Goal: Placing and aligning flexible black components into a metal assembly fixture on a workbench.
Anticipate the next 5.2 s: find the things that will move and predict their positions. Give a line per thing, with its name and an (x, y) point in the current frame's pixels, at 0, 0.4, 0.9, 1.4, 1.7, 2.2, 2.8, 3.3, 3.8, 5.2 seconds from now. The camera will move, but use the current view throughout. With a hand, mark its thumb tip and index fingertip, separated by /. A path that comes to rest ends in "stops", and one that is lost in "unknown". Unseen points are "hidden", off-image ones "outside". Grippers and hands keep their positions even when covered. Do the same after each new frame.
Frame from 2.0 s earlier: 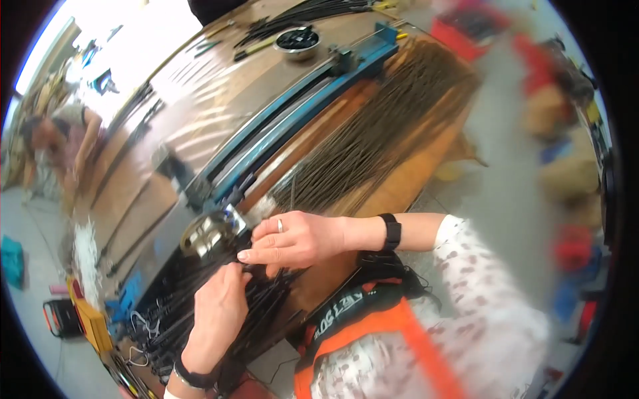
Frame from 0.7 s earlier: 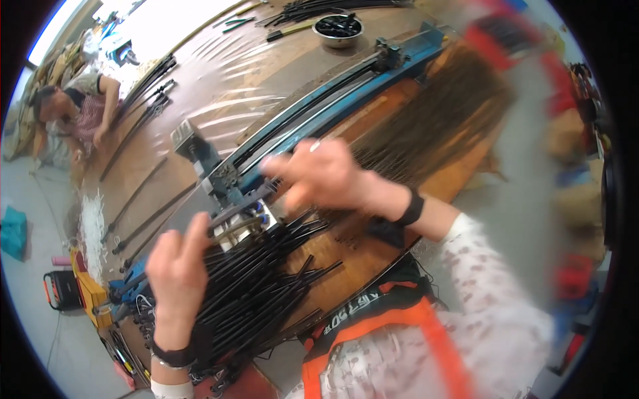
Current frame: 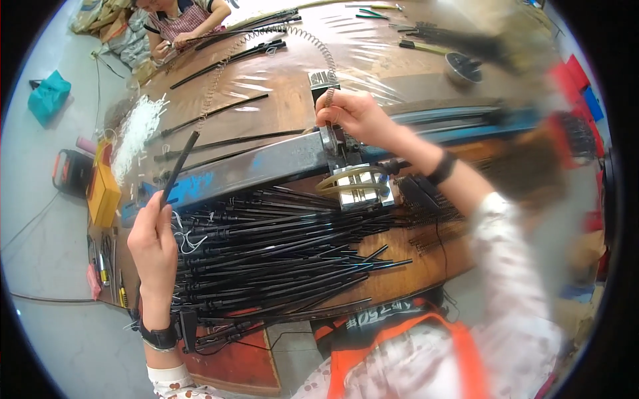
black umbrella shaft: (160, 204) (160, 204) (235, 158) (237, 160) (232, 161) (232, 145) (221, 139) (212, 134) stops
black umbrella shaft: hidden hidden hidden hidden hidden hidden (288, 313) (330, 288) (343, 271) (270, 168)
long coil spring: (275, 29) (267, 60) (390, 123) (392, 128) (372, 126) hidden hidden hidden hidden hidden
long coil spring: hidden hidden hidden hidden hidden hidden hidden (471, 235) (466, 234) (447, 169)
black valve lever: (401, 166) (401, 166) (401, 166) (401, 166) (401, 166) (411, 163) (397, 158) (385, 154) stops
left hand: (161, 208)/(157, 191) (175, 196)/(172, 178) (305, 141)/(302, 138) (308, 141)/(297, 145) (310, 138)/(298, 143) (300, 134)/(293, 135) (328, 308)/(321, 298) (367, 282)/(368, 268) (378, 276)/(373, 270) (292, 169)/(311, 143)
right hand: (321, 112)/(319, 111) (340, 125)/(339, 119) (473, 113)/(472, 111) (459, 153)/(453, 142) (426, 180)/(428, 165) (411, 180)/(411, 166) (424, 235)/(423, 230) (410, 261)/(413, 252) (413, 259)/(406, 247) (381, 168)/(385, 134)

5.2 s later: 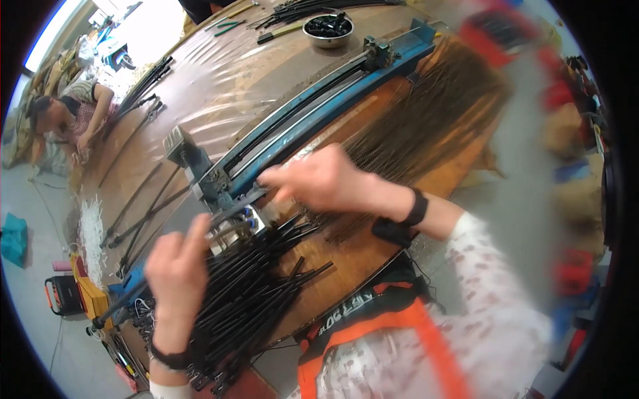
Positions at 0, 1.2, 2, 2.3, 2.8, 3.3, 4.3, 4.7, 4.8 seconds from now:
black umbrella shaft: (180, 249) (134, 299) (153, 236) (154, 234) (160, 230) (164, 216) (135, 219) (124, 220) (124, 220)
black umbrella shaft: hidden hidden hidden hidden hidden hidden (256, 338) (286, 308) (279, 308)
long coil spring: (349, 165) (138, 120) (274, 126) (271, 122) (241, 148) hidden hidden hidden hidden
long coil spring: hidden hidden hidden hidden hidden hidden (382, 191) (400, 173) (393, 179)
black valve lever: (288, 174) (288, 174) (288, 174) (288, 174) (288, 174) (279, 170) (258, 170) (249, 171) (249, 171)
left hand: (201, 238)/(200, 214) (131, 296)/(122, 285) (206, 190)/(202, 192) (207, 184)/(202, 182) (201, 188)/(197, 192) (189, 190)/(185, 194) (283, 312)/(277, 303) (313, 289)/(308, 269) (312, 287)/(309, 270)
right hand: (278, 198)/(265, 166) (206, 176)/(205, 172) (367, 62)/(364, 59) (363, 64)/(355, 59) (324, 156)/(309, 145) (302, 177)/(300, 161) (349, 231)/(347, 227) (355, 242)/(336, 232) (352, 243)/(329, 235)

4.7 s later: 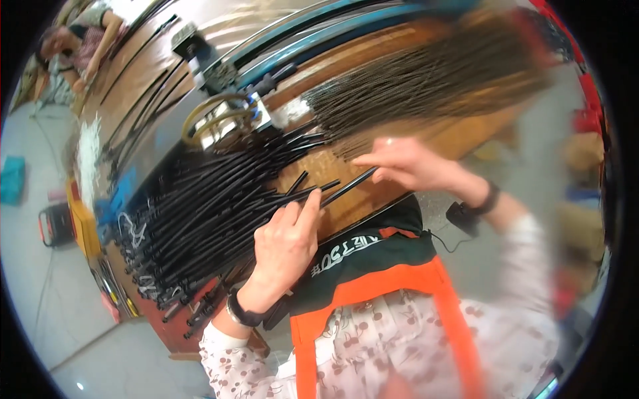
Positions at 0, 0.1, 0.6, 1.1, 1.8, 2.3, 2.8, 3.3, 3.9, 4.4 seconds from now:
black umbrella shaft: (280, 229) (268, 229) (233, 64) (234, 72) (174, 135) (110, 204) (129, 208) (163, 145) (163, 146) (169, 143)
long coil spring: (444, 130) (435, 133) (474, 35) (476, 34) (391, 32) (139, 12) (206, 27) (282, 27) (270, 37) hidden
left hand: (314, 217)/(315, 194) (313, 215)/(315, 195) (308, 38)/(321, 18) (296, 46)/(313, 21) (176, 104)/(185, 71) (91, 210)/(83, 197) (122, 188)/(115, 175) (196, 101)/(195, 99) (196, 96)/(191, 102) (192, 101)/(187, 106)
right hand: (373, 183)/(357, 165) (369, 183)/(349, 165) (435, 42)/(442, 4) (438, 27)/(451, 3) (330, 43)/(318, 10) (191, 82)/(194, 78) (290, 5)/(286, 6) outside (369, 49)/(357, 37) (301, 82)/(290, 73)

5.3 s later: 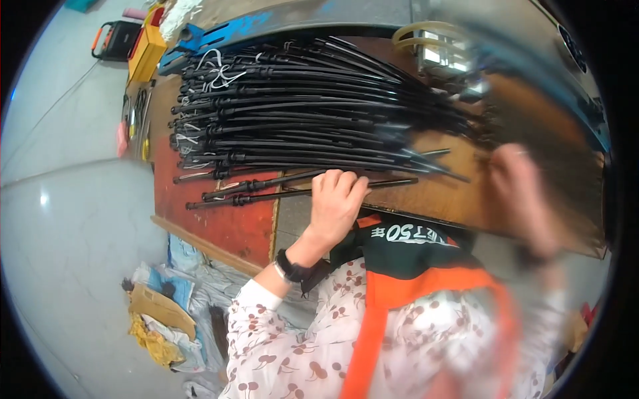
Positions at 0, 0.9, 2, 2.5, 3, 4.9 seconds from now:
black umbrella shaft: (305, 193) (377, 183) (470, 50) (406, 36) outside (316, 19)
long coil spring: hidden (525, 212) (569, 167) (561, 172) hidden (463, 40)
left hand: (363, 193)/(361, 180) (420, 197)/(424, 189) (481, 68)/(507, 69) (429, 53)/(461, 44) outside (392, 23)/(377, 24)
right hand: (495, 171)/(492, 163) (467, 202)/(472, 190) (558, 137)/(572, 134) (531, 124)/(547, 97) (492, 55)/(487, 45) (503, 126)/(511, 108)

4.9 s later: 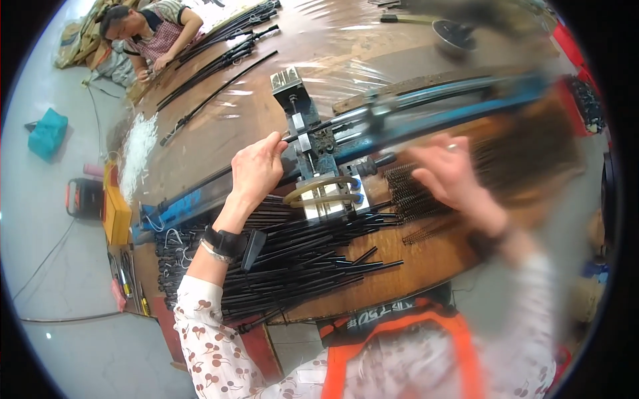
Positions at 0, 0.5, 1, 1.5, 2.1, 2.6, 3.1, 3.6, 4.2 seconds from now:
black umbrella shaft: (225, 172) (231, 162) (217, 152) stops
black umbrella shaft: hidden hidden (286, 221) (285, 229) (318, 253) (366, 155) (395, 149) (365, 158) (292, 179)
long coil spring: hidden hidden hidden (468, 195) (484, 212) (519, 172) (529, 179) (506, 188) (487, 172)
black valve lever: (385, 160) (385, 160) (385, 181) stops
left hand: (284, 143)/(274, 149) (275, 142)/(267, 144) (316, 226)/(311, 220) (325, 229)/(325, 218) (373, 252)/(369, 241) (390, 158)/(411, 141) (408, 155)/(437, 143) (388, 162)/(419, 149) (292, 168)/(318, 150)
right hand: (418, 173)/(416, 153) (402, 178)/(403, 162) (422, 228)/(423, 223) (411, 204)/(417, 202) (428, 234)/(417, 221) (489, 172)/(508, 136) (528, 165)/(542, 155) (468, 189)/(482, 150) (448, 171)/(455, 137)

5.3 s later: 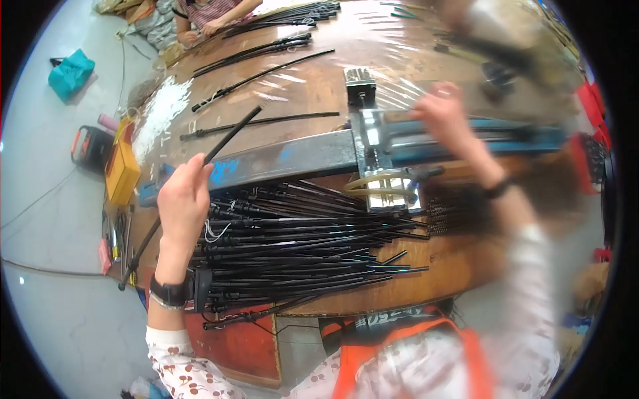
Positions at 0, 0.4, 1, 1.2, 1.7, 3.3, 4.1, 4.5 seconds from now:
black umbrella shaft: (185, 190) (246, 145) (252, 150) (258, 148) (268, 155) hidden hidden hidden
black umbrella shaft: hidden hidden hidden hidden hidden (326, 239) (418, 141) (393, 132)
long coil spring: (354, 65) (429, 122) (423, 128) (402, 125) hidden hidden hidden hidden
long coil spring: hidden hidden hidden hidden hidden (480, 230) (514, 185) (513, 181)
black valve lever: (433, 173) (433, 173) (433, 173) (433, 173) (416, 166) (412, 162) stops
left hand: (211, 168)/(207, 157) (335, 130)/(331, 127) (332, 137)/(326, 138) (328, 135)/(318, 137) (325, 133)/(314, 136) (357, 240)/(373, 224) (429, 154)/(451, 141) (393, 138)/(422, 124)
right hand: (416, 112)/(419, 115) (501, 123)/(502, 121) (487, 143)/(484, 131) (461, 180)/(461, 166) (421, 175)/(418, 162) (421, 233)/(423, 213) (487, 175)/(499, 158) (476, 185)/(501, 139)

